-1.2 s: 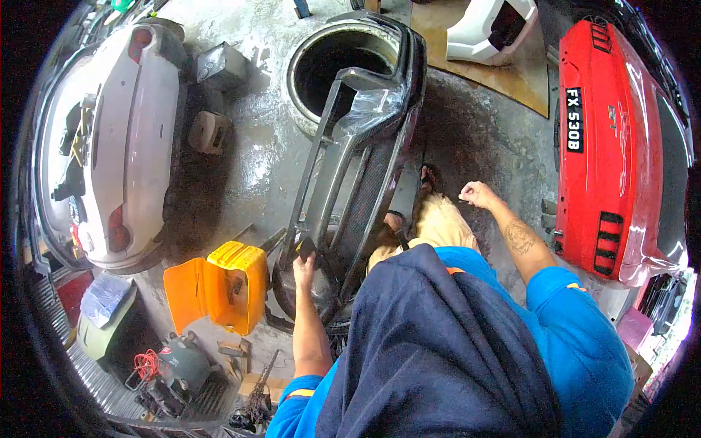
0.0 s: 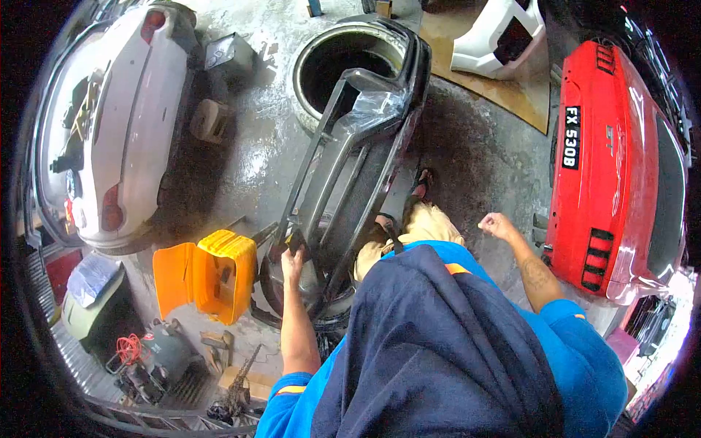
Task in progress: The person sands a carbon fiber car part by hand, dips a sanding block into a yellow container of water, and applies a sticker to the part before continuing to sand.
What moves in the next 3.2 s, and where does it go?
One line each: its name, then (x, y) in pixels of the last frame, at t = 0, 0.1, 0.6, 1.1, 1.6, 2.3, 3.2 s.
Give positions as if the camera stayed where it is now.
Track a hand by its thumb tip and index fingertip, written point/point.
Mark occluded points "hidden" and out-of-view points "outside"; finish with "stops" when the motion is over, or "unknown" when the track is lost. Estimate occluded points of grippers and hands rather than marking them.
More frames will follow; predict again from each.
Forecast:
black and yellow sanding block: (294, 240) (293, 242) (299, 245) (297, 235) (309, 240) (313, 232) (379, 200)
left hand: (302, 247)/(299, 247) (300, 246)/(298, 244) (305, 247)/(304, 247) (302, 238)/(301, 240) (312, 244)/(310, 240) (316, 235)/(313, 233) (384, 206)/(377, 203)
right hand: (477, 222)/(482, 223) (480, 247)/(484, 249) (499, 302)/(499, 300) (496, 283)/(497, 282) (492, 264)/(493, 263) (489, 257)/(490, 256) (511, 242)/(506, 236)

